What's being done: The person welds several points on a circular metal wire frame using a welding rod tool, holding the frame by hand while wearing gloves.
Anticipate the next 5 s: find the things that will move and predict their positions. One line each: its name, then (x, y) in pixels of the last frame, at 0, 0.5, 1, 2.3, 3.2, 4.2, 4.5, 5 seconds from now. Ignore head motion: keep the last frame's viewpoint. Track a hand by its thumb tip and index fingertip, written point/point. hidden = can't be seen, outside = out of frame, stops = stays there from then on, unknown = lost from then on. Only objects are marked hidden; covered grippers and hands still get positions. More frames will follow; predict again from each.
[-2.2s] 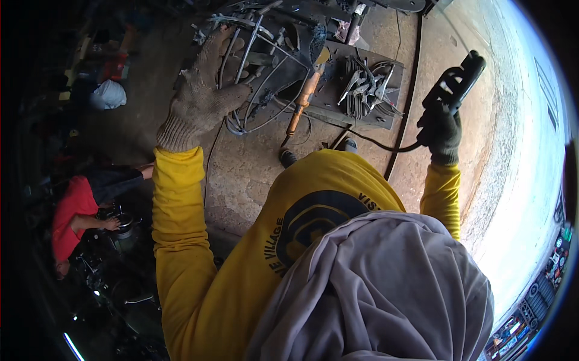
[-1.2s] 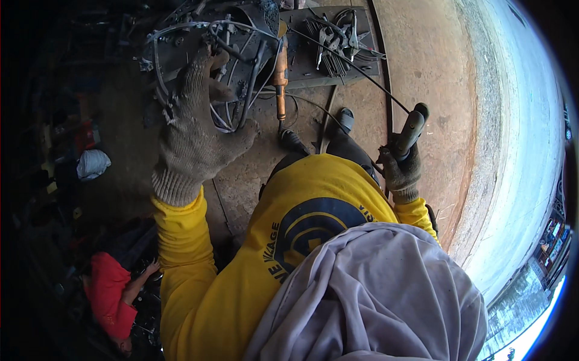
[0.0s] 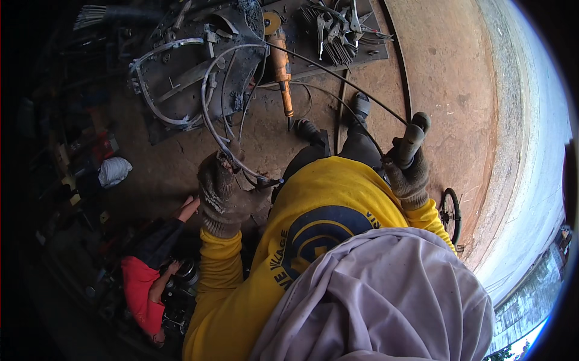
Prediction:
curved metal wire frame: (235, 113) (235, 112) (235, 111) (235, 112) (233, 110) (228, 107) stops
left hand: (269, 177)/(227, 154) (264, 172)/(243, 159) (263, 175)/(238, 154) (268, 173)/(230, 144) (268, 175)/(228, 145) (257, 172)/(206, 140) (258, 174)/(204, 135) (257, 172)/(201, 143)

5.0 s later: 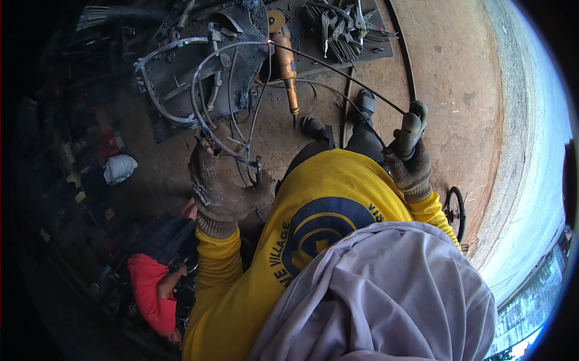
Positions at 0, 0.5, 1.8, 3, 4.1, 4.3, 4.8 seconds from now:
curved metal wire frame: (233, 106) (233, 106) (230, 101) (226, 99) (226, 95) (224, 98) (217, 107)
welding electrode holder with rod: (411, 131) (410, 131) (409, 131) (409, 132) (416, 128) (419, 125) (423, 120)
left hand: (263, 171)/(209, 143) (266, 168)/(209, 139) (261, 169)/(202, 117) (258, 163)/(188, 110) (260, 159)/(192, 98) (245, 160)/(180, 104) (230, 154)/(176, 109)
right hand: (388, 152)/(397, 131) (386, 151)/(396, 128) (388, 152)/(398, 129) (389, 151)/(400, 121) (390, 143)/(400, 124) (393, 143)/(402, 122) (395, 142)/(405, 121)

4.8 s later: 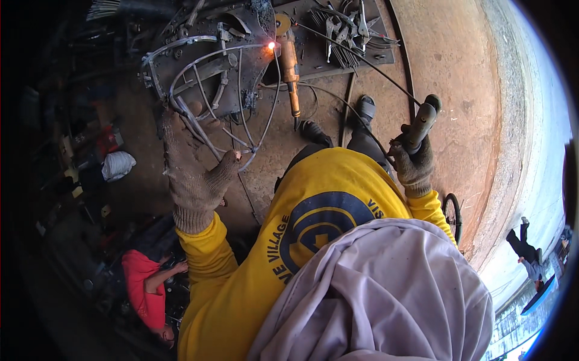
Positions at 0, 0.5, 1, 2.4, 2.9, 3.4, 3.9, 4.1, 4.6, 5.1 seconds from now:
curved metal wire frame: (228, 103) (230, 102) (240, 102) (247, 95) (245, 92) (243, 91) (243, 90) (245, 90) (244, 89) (240, 87)
welding electrode holder with rod: (422, 125) (419, 125) (410, 127) (395, 124) stops
left hand: (238, 148)/(188, 103) (245, 151)/(183, 107) (243, 146)/(188, 102) (235, 111)/(186, 61) (248, 114)/(192, 64) (258, 110)/(202, 61) (261, 110)/(204, 60) (264, 114)/(207, 67) (266, 113)/(208, 68) (250, 108)/(189, 56)
right hand: (395, 145)/(404, 126) (393, 146)/(402, 126) (389, 148)/(398, 124) (377, 138)/(377, 109) (376, 140)/(379, 112) (378, 144)/(379, 113) (376, 146)/(379, 111) (377, 140)/(376, 109) (376, 140)/(373, 112) (375, 146)/(377, 111)

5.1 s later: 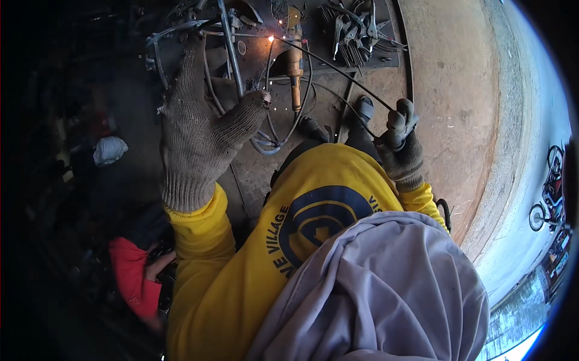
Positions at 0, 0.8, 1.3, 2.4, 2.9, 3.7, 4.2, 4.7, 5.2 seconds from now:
curved metal wire frame: (257, 78) (256, 77) (253, 80) (247, 88) stops
left hand: (265, 99)/(207, 40) (256, 95)/(209, 38) (247, 92)/(204, 39) (221, 95)/(182, 58) (217, 83)/(192, 54) (203, 83)/(189, 58) (201, 86)/(188, 64) (200, 82)/(193, 61) (202, 84)/(187, 58)

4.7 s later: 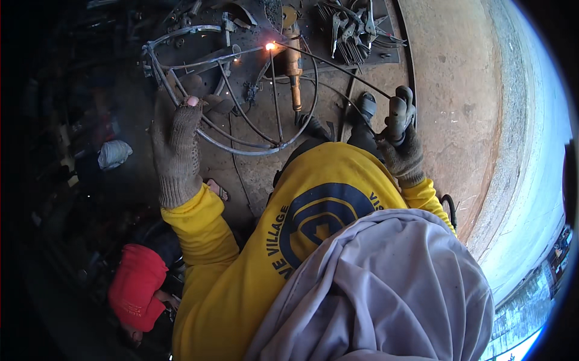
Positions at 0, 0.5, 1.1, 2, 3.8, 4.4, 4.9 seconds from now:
curved metal wire frame: (242, 95) (242, 95) (241, 97) (269, 96) (271, 94) stops
welding electrode holder with rod: (399, 116) (395, 115) (404, 115) (410, 121) (465, 110) (457, 112) (452, 118)
left hand: (192, 96)/(186, 73) (194, 99)/(180, 70) (203, 102)/(187, 74) (219, 96)/(212, 63) (211, 156)/(182, 77) (202, 169)/(168, 79) (216, 108)/(207, 60)
right hand: (380, 139)/(390, 117) (377, 138)/(387, 113) (381, 137)/(391, 116) (387, 143)/(395, 121) (432, 115)/(438, 105) (424, 119)/(430, 109) (417, 127)/(423, 113)

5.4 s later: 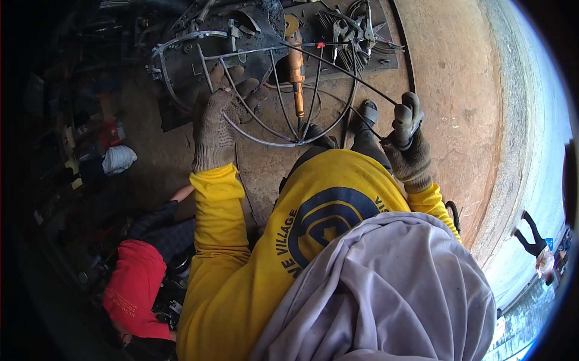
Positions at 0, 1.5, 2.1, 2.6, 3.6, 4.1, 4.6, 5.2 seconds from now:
welding electrode holder with rod: (405, 121) (388, 108) (391, 108) (388, 107) (393, 104) (389, 105) (386, 105) (390, 103)
left hand: (225, 91)/(225, 63) (222, 97)/(223, 85) (224, 92)/(228, 66) (223, 96)/(226, 77) (223, 95)/(225, 66) (216, 95)/(225, 66) (219, 97)/(223, 71) (214, 95)/(225, 68)
right hand: (384, 145)/(400, 113) (376, 135)/(383, 101) (379, 138)/(387, 113) (377, 135)/(385, 114) stops

